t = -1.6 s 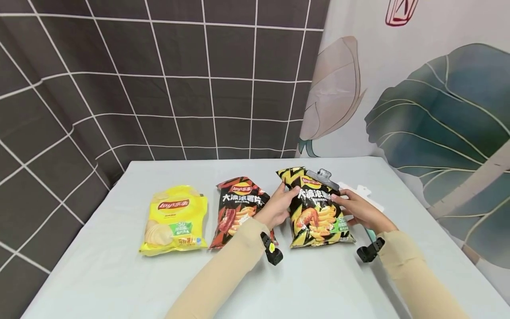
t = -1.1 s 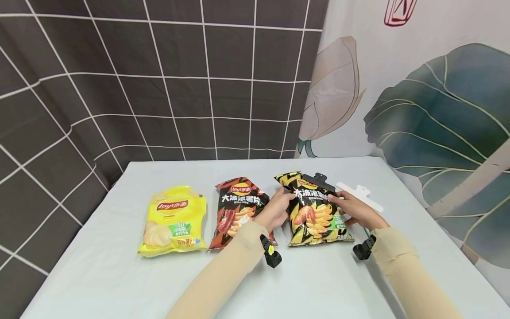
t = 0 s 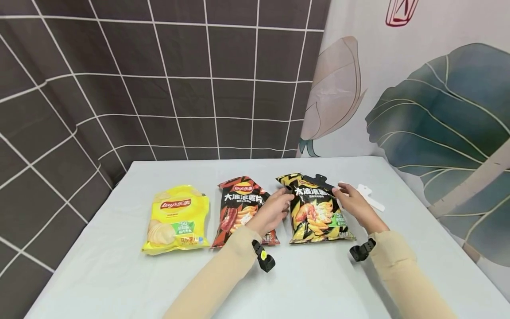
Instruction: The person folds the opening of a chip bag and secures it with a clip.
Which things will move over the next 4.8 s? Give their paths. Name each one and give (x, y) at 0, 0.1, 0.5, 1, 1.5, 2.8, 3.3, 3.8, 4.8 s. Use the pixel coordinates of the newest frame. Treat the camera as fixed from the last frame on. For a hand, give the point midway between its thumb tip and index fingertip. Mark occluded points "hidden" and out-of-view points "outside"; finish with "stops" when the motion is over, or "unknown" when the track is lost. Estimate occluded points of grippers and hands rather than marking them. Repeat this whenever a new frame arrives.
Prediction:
red and black chip bag: (244, 212) (244, 212) (244, 212) (244, 212) (244, 212) (246, 212) (247, 212) (251, 212) (265, 222)
left hand: (292, 192) (291, 191) (281, 186) (258, 177) (234, 176) (228, 191) (228, 192) (232, 192) (251, 203)
right hand: (341, 185) (342, 181) (332, 173) (306, 178) (294, 185) (271, 205) (272, 207) (277, 209) (293, 225)

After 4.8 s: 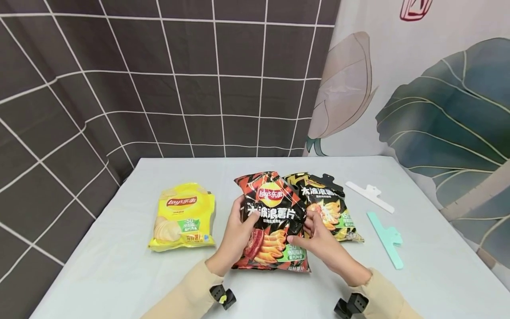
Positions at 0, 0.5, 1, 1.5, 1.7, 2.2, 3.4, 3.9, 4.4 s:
red and black chip bag: (271, 222) (275, 229) (275, 231) stops
left hand: (257, 203) (261, 213) (260, 212) (253, 198) (251, 192) (258, 184) (284, 187) stops
right hand: (300, 226) (304, 233) (302, 236) (307, 227) (307, 224) stops

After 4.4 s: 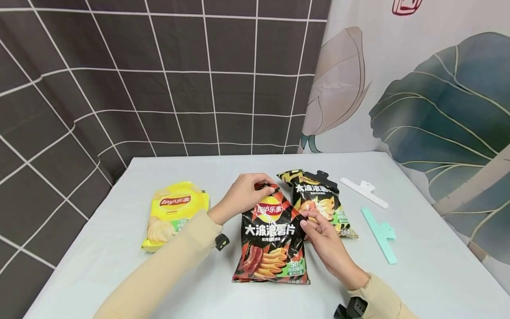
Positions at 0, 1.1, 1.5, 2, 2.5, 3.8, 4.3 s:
right hand: (304, 221) (301, 224) (299, 225) (301, 223) (299, 225) (324, 217) (358, 207)

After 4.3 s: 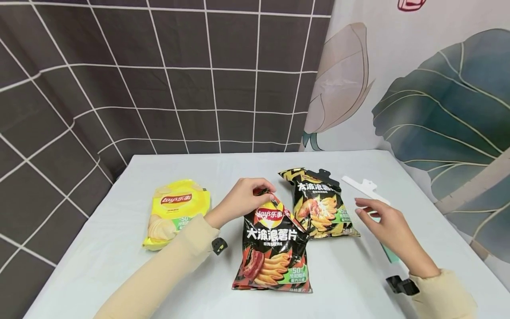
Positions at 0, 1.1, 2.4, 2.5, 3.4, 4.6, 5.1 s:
mint green bag clip: (382, 233) (382, 233) (382, 233) (382, 232) (372, 218) (341, 202) (329, 203)
right hand: (361, 206) (392, 224) (389, 220) (390, 217) (381, 204) (352, 189) (337, 190)

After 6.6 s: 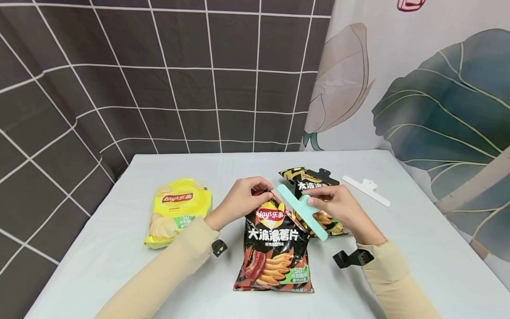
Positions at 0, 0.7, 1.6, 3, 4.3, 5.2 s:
mint green bag clip: (303, 210) (299, 212) (294, 214) (291, 218) stops
left hand: (277, 193) (274, 191) (273, 190) (276, 195) (255, 189) (260, 208)
right hand: (309, 199) (305, 202) (299, 203) (292, 204) stops

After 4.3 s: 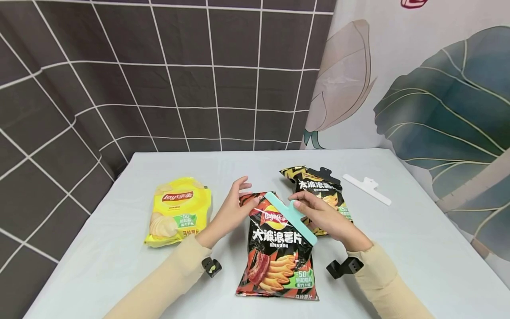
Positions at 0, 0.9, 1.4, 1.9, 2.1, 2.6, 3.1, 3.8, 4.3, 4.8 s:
red and black chip bag: (278, 244) (277, 244) (276, 246) (275, 249) (274, 247) (268, 233) (262, 214) (258, 202) (257, 204) (256, 206)
mint green bag clip: (292, 216) (291, 216) (290, 216) (289, 218) (288, 215) (282, 202) (275, 182) (269, 174) (268, 178) (268, 180)
left hand: (256, 188) (261, 207) (259, 209) (258, 210) (257, 208) (250, 195) (241, 186) (238, 176) (240, 181) (242, 185)
right hand: (296, 202) (295, 204) (295, 213) (295, 217) (293, 215) (288, 202) (287, 186) (280, 177) (278, 181) (277, 184)

